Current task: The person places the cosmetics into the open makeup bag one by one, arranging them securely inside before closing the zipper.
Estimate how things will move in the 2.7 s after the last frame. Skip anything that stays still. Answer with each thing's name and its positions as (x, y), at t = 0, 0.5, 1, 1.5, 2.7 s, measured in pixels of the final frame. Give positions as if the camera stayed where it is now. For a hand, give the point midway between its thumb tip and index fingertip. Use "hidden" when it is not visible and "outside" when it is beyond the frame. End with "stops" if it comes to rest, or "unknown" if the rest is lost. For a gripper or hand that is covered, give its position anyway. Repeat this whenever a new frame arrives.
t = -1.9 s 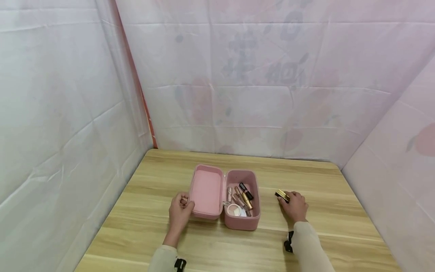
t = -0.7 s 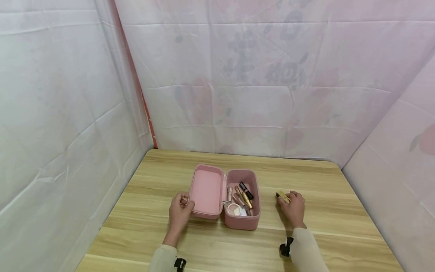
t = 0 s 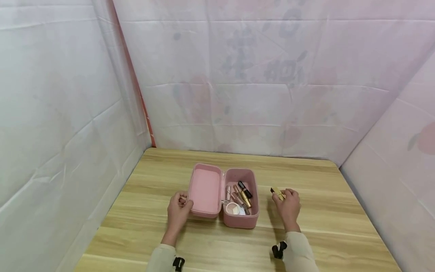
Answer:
gold and black lipstick: (278, 193) (278, 192) (274, 191) (268, 190) (250, 181)
right hand: (284, 196) (284, 196) (279, 192) (273, 192) (254, 183)

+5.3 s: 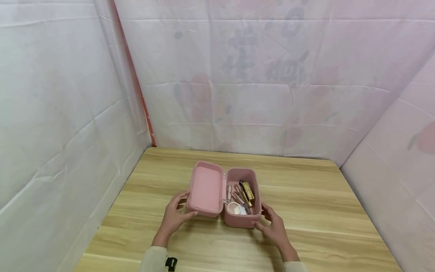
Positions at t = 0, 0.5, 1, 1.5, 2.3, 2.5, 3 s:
left hand: (196, 204) (198, 203) (204, 201) (211, 198) (217, 196) (217, 194) (223, 196)

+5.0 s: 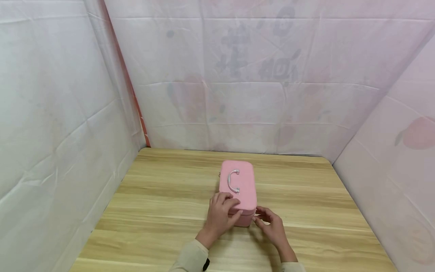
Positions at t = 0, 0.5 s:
left hand: (245, 210) (224, 202)
right hand: (260, 216) (262, 204)

